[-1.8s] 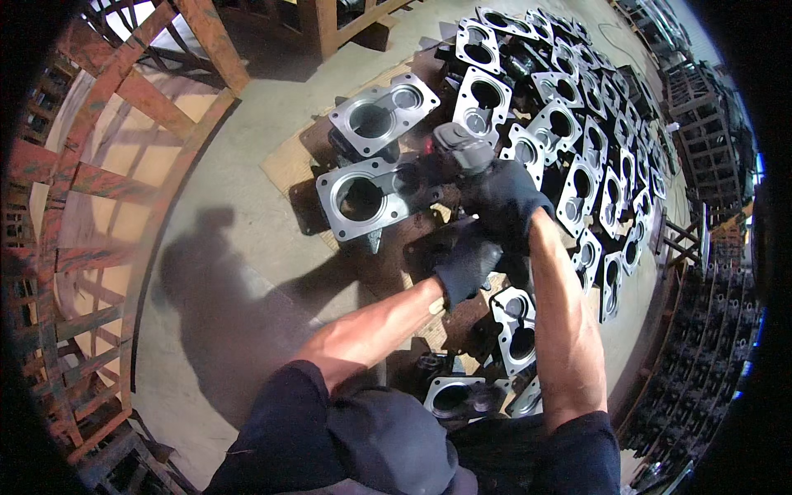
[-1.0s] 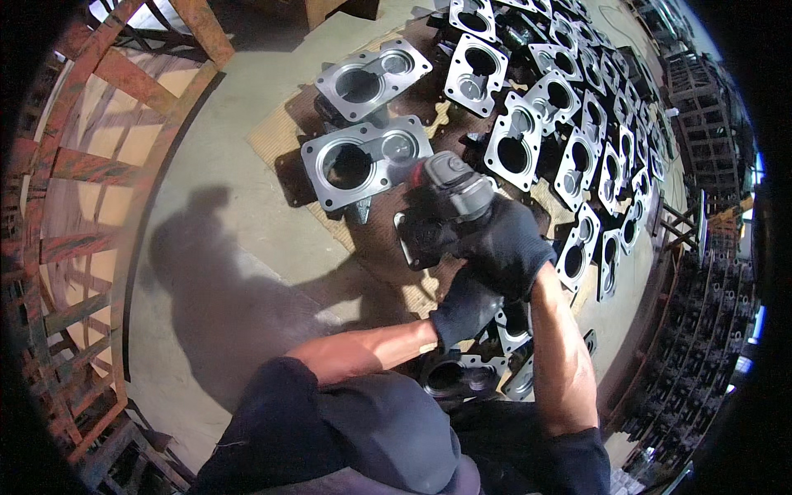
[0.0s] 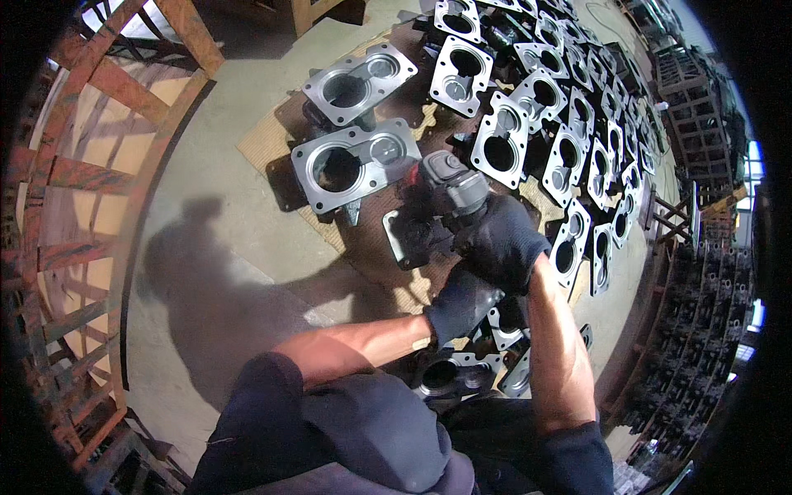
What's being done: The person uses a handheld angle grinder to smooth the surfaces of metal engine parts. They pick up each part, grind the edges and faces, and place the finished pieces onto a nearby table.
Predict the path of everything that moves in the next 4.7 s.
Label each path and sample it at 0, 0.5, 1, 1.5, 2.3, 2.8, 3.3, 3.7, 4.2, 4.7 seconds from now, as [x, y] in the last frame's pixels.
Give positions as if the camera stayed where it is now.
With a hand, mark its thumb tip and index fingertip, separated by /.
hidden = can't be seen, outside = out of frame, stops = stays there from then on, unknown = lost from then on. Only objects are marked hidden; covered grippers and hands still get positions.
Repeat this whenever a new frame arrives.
grey and red angle grinder: [464, 194] [469, 187] [530, 176] [481, 193] [412, 204] [410, 195] [395, 172] [433, 241] [369, 244] [354, 236]
metal engine casting with two bores: [354, 163] [354, 163] [363, 161] [323, 184] [314, 189] stops
left hand: [495, 289]/[502, 262] [509, 277]/[513, 252] [334, 158]/[322, 140] [304, 208]/[279, 200] [469, 301]/[470, 268] [468, 275]/[464, 236] [460, 255]/[458, 225] [482, 329]/[497, 306] [451, 309]/[451, 288] [435, 293]/[425, 261]
right hand: [453, 223]/[464, 212] [467, 232]/[465, 209] [522, 225]/[525, 208] [480, 241]/[482, 216] [412, 247]/[417, 217] [401, 219]/[414, 204] [385, 202]/[399, 190] [427, 280]/[439, 248] [382, 285]/[392, 247] [369, 266]/[371, 231]

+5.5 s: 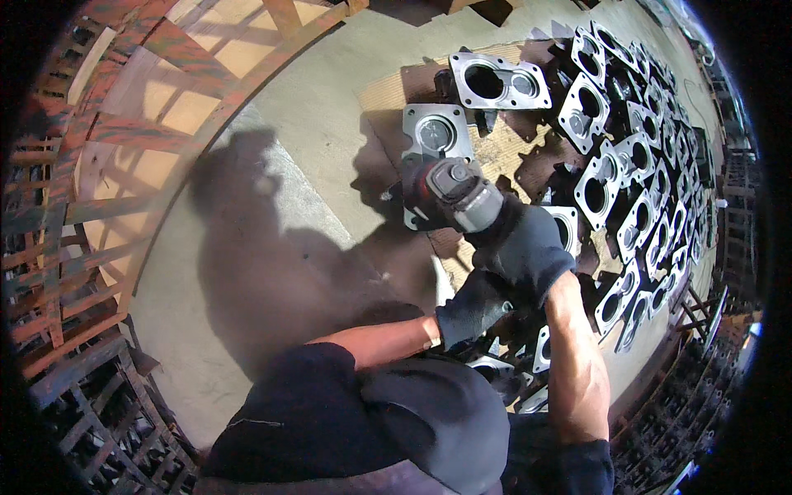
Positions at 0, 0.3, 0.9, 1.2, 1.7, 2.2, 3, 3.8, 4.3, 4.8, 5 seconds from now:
grey and red angle grinder: [474, 205] [481, 204] [465, 133] [461, 133] [494, 150] [652, 193] [589, 191] [524, 137] [516, 129] [509, 122] [512, 121]
metal engine casting with two bores: [499, 82] [499, 82] [499, 82] [499, 82] [499, 82] [501, 85] [523, 91] stops
left hand: [519, 291]/[525, 266] [522, 294]/[528, 264] [510, 223]/[517, 202] [503, 227]/[505, 204] [524, 244]/[527, 219] [482, 105]/[478, 101] [576, 309]/[580, 282] [544, 263]/[547, 254] [545, 234]/[548, 218] [538, 217]/[539, 206] [532, 238]/[533, 225]
right hand: [478, 239]/[487, 217] [483, 244]/[495, 213] [476, 166]/[479, 146] [473, 173]/[476, 152] [502, 183]/[509, 167] [622, 225]/[625, 226] [572, 228]/[579, 214] [525, 177]/[534, 161] [514, 159]/[524, 150] [508, 151]/[519, 140] [508, 161]/[518, 152]

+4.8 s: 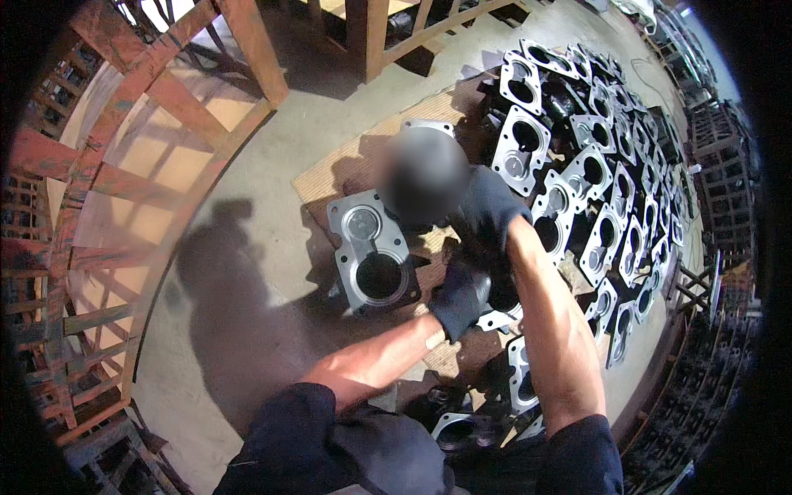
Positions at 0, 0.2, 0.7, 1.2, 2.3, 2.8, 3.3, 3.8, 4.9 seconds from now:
grey and red angle grinder: [439, 183] [442, 181] [490, 209] [500, 192] [498, 168] [495, 162] [458, 134] [472, 131] [452, 137]
metal engine casting with two bores: [428, 155] [428, 155] [428, 155] [428, 155] [428, 155] [428, 155] [428, 155] [424, 165] [424, 175]
left hand: [486, 270]/[487, 257] [486, 290]/[487, 275] [515, 323]/[515, 317] [528, 286]/[526, 291] [532, 257]/[534, 247] [530, 253]/[532, 248] [504, 223]/[507, 214] [459, 229]/[450, 198] [457, 217]/[447, 215]
right hand: [439, 217]/[452, 200] [440, 228]/[452, 212] [487, 241]/[494, 228] [492, 227]/[496, 216] [493, 198]/[499, 190] [491, 195]/[501, 189] [460, 174]/[471, 164] [464, 166]/[476, 157] [449, 174]/[460, 160]

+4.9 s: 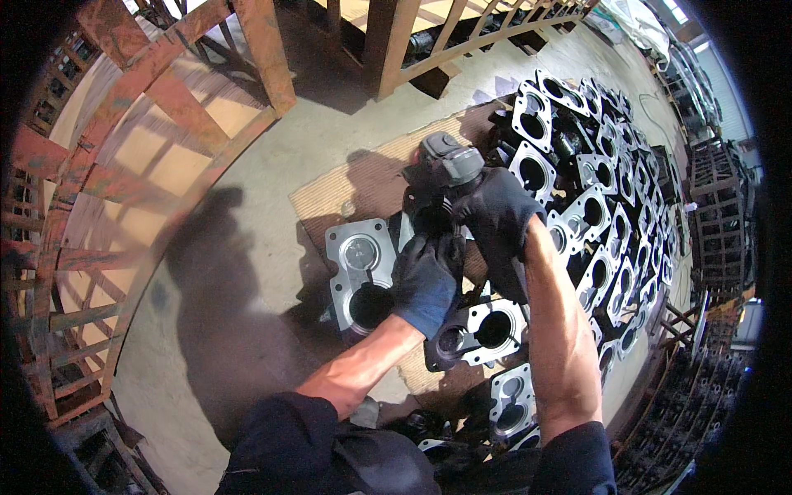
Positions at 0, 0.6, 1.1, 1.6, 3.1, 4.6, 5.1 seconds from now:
grey and red angle grinder: [460, 167] [442, 190] [472, 160] [449, 215] [446, 197] [493, 214] [447, 306]
left hand: [455, 250]/[445, 246] [478, 317]/[473, 287] [495, 264]/[500, 246] [487, 318]/[485, 297] [478, 305]/[477, 287] [520, 308]/[527, 290] [489, 386]/[496, 365]
right hand: [453, 206]/[465, 191] [448, 231]/[457, 217] [462, 201]/[475, 193] [442, 248]/[455, 235] [441, 238]/[454, 229] [488, 253]/[492, 240] [440, 343]/[453, 324]

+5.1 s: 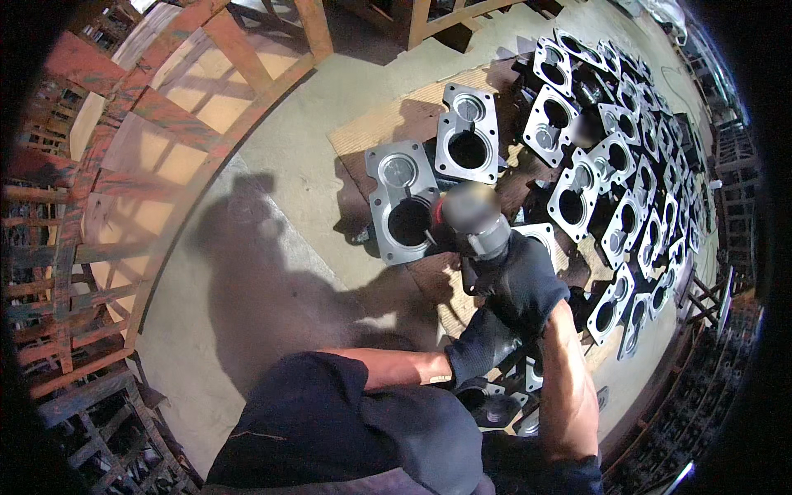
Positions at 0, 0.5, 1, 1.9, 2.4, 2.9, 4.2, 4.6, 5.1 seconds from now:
grey and red angle grinder: [483, 233] [461, 165] [415, 158] [436, 253] [426, 242] [410, 229] [385, 266] [422, 276] [496, 272]
left hand: [526, 323]/[532, 302] [506, 268]/[512, 243] [481, 257]/[484, 237] [483, 345]/[489, 320] [479, 334]/[482, 310] [470, 327]/[473, 299] [426, 348]/[436, 329] [434, 360]/[445, 345] [490, 355]/[504, 344]
right hand: [477, 263]/[489, 249] [463, 202]/[470, 189] [428, 190]/[437, 178] [435, 288]/[448, 262] [432, 278]/[444, 254] [420, 273]/[437, 251] [413, 310]/[425, 292] [441, 323]/[453, 301] [493, 318]/[507, 299]

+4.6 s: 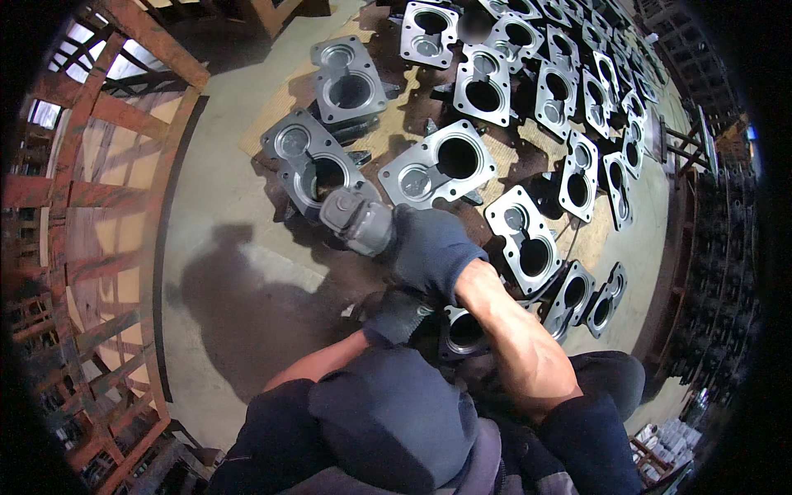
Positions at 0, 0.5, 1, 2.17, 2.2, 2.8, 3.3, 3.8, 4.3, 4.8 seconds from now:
grey and red angle grinder: [369, 226] [435, 191] [419, 211] [491, 151] [503, 151] [486, 223] [521, 197] [631, 121] [539, 197] [522, 206]
left hand: [427, 304]/[432, 286] [474, 275]/[484, 259] [468, 290]/[479, 274] [520, 233]/[531, 216] [525, 231]/[536, 214] [506, 315]/[519, 305] [534, 285]/[541, 272] [619, 329]/[603, 303] [593, 277]/[588, 260] [583, 279]/[578, 265]
right hand: [391, 260]/[397, 234] [444, 233]/[453, 210] [441, 240]/[451, 219] [495, 189]/[501, 175] [501, 186]/[508, 174] [484, 257]/[492, 239] [514, 230]/[524, 221] [633, 183]/[633, 158] [565, 237]/[561, 209] [547, 241]/[547, 214]

